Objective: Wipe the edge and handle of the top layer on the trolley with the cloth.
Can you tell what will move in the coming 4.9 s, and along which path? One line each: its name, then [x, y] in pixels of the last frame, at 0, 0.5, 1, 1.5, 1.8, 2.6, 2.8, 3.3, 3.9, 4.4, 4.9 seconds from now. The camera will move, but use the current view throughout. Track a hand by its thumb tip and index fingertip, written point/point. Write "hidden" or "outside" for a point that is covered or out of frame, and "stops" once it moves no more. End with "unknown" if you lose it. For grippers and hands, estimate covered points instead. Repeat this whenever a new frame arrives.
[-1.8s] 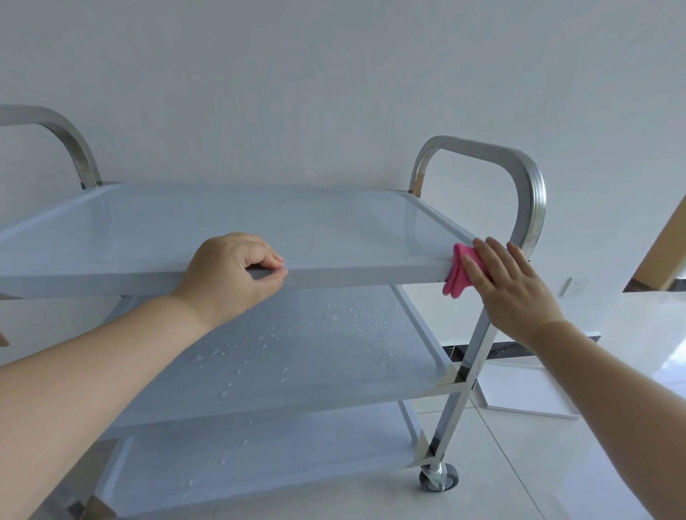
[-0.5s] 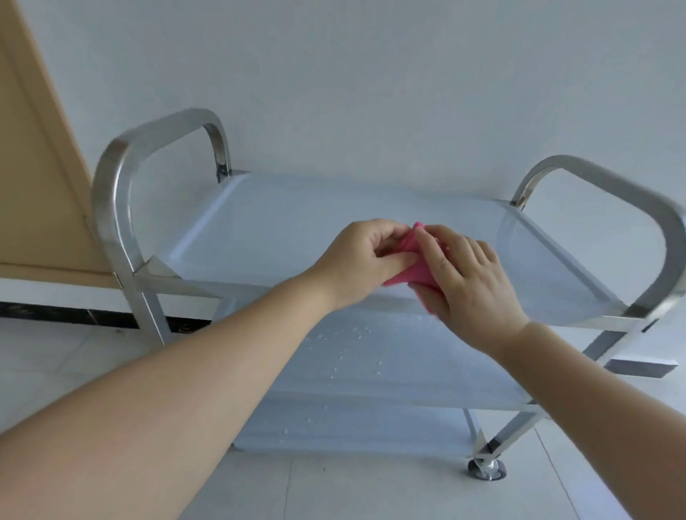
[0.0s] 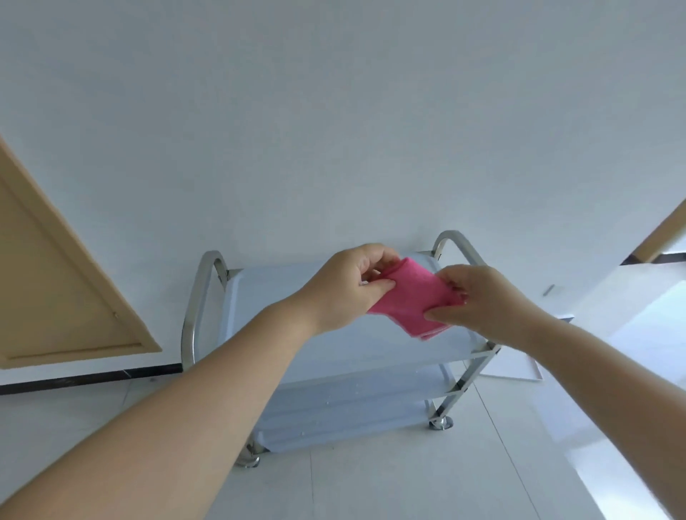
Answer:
pink cloth: [414, 297] [616, 285] outside [635, 190] [595, 182] [603, 225] [606, 259] [555, 322] [484, 322] [475, 333] [466, 327]
left hand: [387, 283]/[407, 270] [584, 261]/[592, 252] outside [608, 181]/[610, 182] [574, 175]/[574, 176] [596, 230]/[596, 227] [605, 267]/[601, 262] [562, 339]/[557, 335] [503, 339]/[499, 333] [497, 341]/[497, 335] [502, 341]/[494, 338]
right hand: [428, 317]/[433, 302] [642, 287]/[644, 271] outside [654, 182]/[657, 180] [607, 175]/[611, 171] [600, 219]/[602, 210] [600, 251]/[603, 248] [547, 312]/[547, 313] [480, 307]/[485, 306] [471, 339]/[479, 332] [460, 322]/[472, 322]

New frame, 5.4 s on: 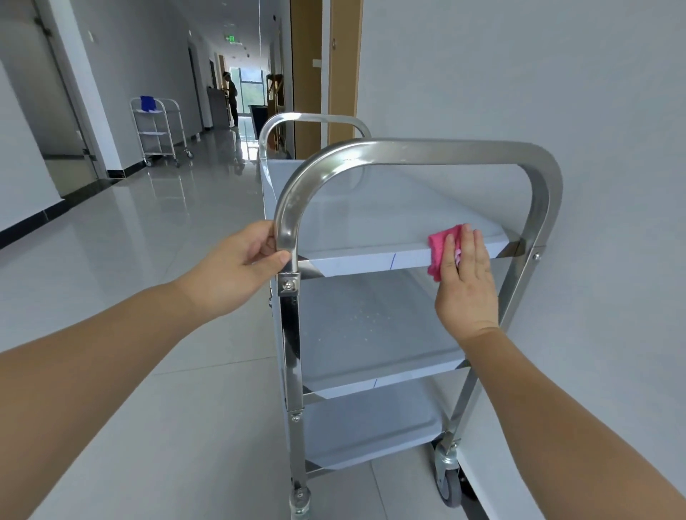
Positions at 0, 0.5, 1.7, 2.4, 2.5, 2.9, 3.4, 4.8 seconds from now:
pink cloth: [446, 251] [498, 247] [320, 266] outside outside hidden outside [99, 16]
left hand: [291, 254]/[296, 248] [294, 252]/[298, 249] [290, 253]/[296, 248] outside outside unknown
right hand: [459, 275]/[458, 231] [498, 276]/[514, 233] [331, 286]/[319, 243] outside outside unknown

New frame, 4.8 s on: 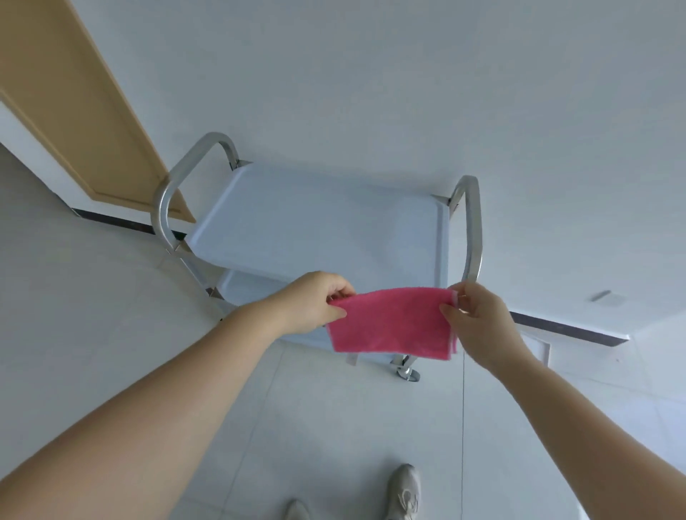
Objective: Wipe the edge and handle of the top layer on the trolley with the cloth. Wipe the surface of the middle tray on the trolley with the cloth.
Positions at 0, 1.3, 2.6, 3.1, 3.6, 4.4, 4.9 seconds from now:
pink cloth: [392, 322] [372, 318] [393, 308] [402, 279] [403, 258] [376, 310] [369, 313]
left hand: [342, 314]/[357, 304] [353, 309]/[360, 311] [352, 313]/[362, 308] [353, 313]/[362, 310] [351, 315]/[362, 310] [351, 315]/[357, 315] [331, 313]/[337, 311]
right hand: [447, 306]/[443, 306] [382, 338]/[380, 337] [392, 308]/[393, 294] [399, 278]/[404, 268] [399, 257]/[402, 247] [373, 309]/[376, 294] [364, 314]/[365, 296]

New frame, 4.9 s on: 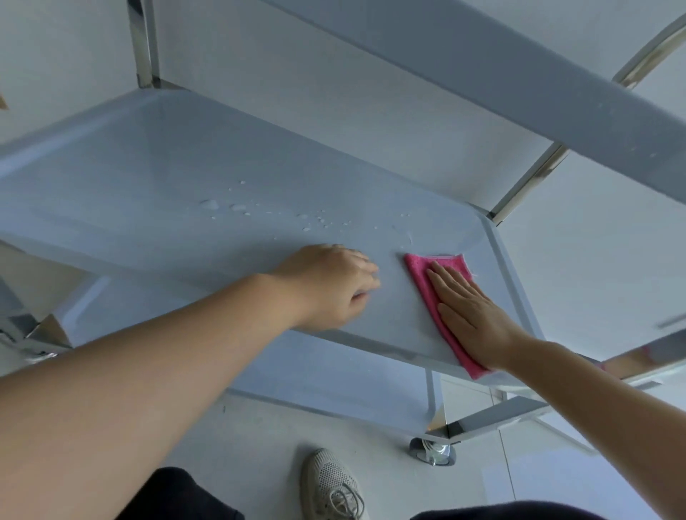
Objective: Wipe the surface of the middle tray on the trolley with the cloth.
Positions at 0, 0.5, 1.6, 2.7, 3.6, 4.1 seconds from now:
pink cloth: [448, 303] [413, 236] [399, 260] [346, 274] [355, 174] [302, 202]
left hand: [366, 290]/[361, 294] [355, 287]/[371, 281] [357, 284]/[373, 278] [213, 254]/[215, 259] [218, 253]/[230, 253] [220, 256]/[226, 257]
right hand: [442, 303]/[431, 265] [404, 233]/[396, 210] [386, 255]/[384, 226] [322, 273]/[323, 236] [339, 187]/[340, 173] [274, 218]/[289, 209]

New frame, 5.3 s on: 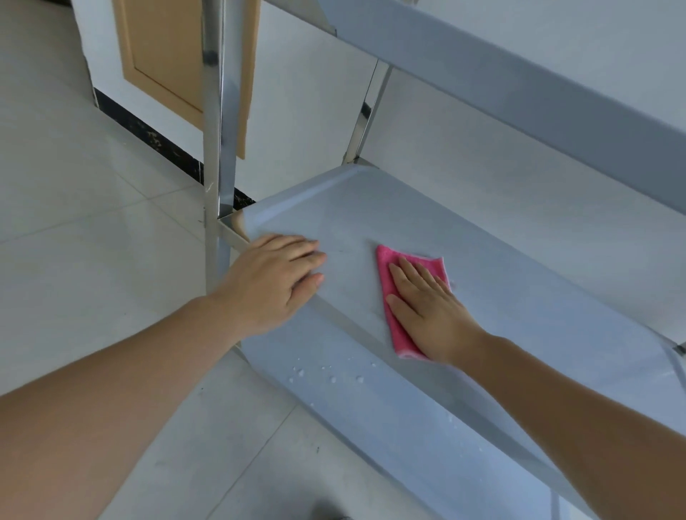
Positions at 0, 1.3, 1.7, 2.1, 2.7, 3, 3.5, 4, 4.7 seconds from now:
pink cloth: [412, 297] [398, 235] [364, 278] [359, 258] [380, 202] [379, 183] [346, 187] [307, 218] [265, 249]
left hand: [318, 272]/[315, 263] [320, 300]/[326, 249] [320, 303]/[328, 247] [288, 273]/[291, 237] [289, 270]/[289, 243] [290, 271]/[289, 241] [288, 273]/[287, 244] [225, 298]/[245, 279] [177, 321]/[213, 311]
right hand: [391, 292]/[392, 261] [373, 240]/[379, 223] [338, 275]/[344, 244] [339, 255]/[342, 227] [365, 219]/[363, 198] [364, 198]/[367, 184] [333, 206]/[330, 182] [285, 226]/[284, 198] [236, 258]/[231, 216]

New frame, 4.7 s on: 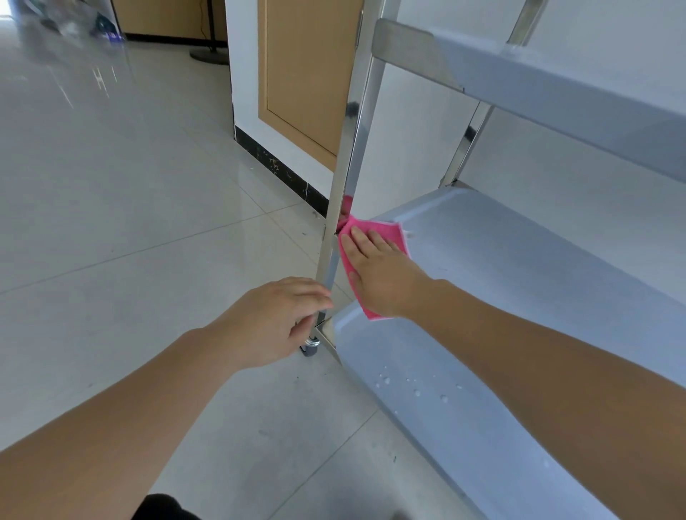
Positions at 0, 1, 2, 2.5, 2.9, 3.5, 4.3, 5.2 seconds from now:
pink cloth: [373, 261] [390, 288] [431, 268] [472, 233] [514, 186] [485, 179] [489, 193] [527, 215]
left hand: [310, 310]/[331, 307] [370, 292]/[374, 254] [413, 244]/[405, 237] [450, 230]/[443, 212] [441, 229]/[442, 211] [434, 234]/[435, 218] [432, 241]/[433, 228] [438, 243]/[441, 232]
right hand: [350, 266]/[347, 231] [393, 304]/[391, 281] [450, 272]/[447, 261] [472, 240]/[465, 222] [530, 189]/[519, 178] [502, 173]/[494, 177] [481, 193]/[484, 198] [520, 210]/[531, 233]

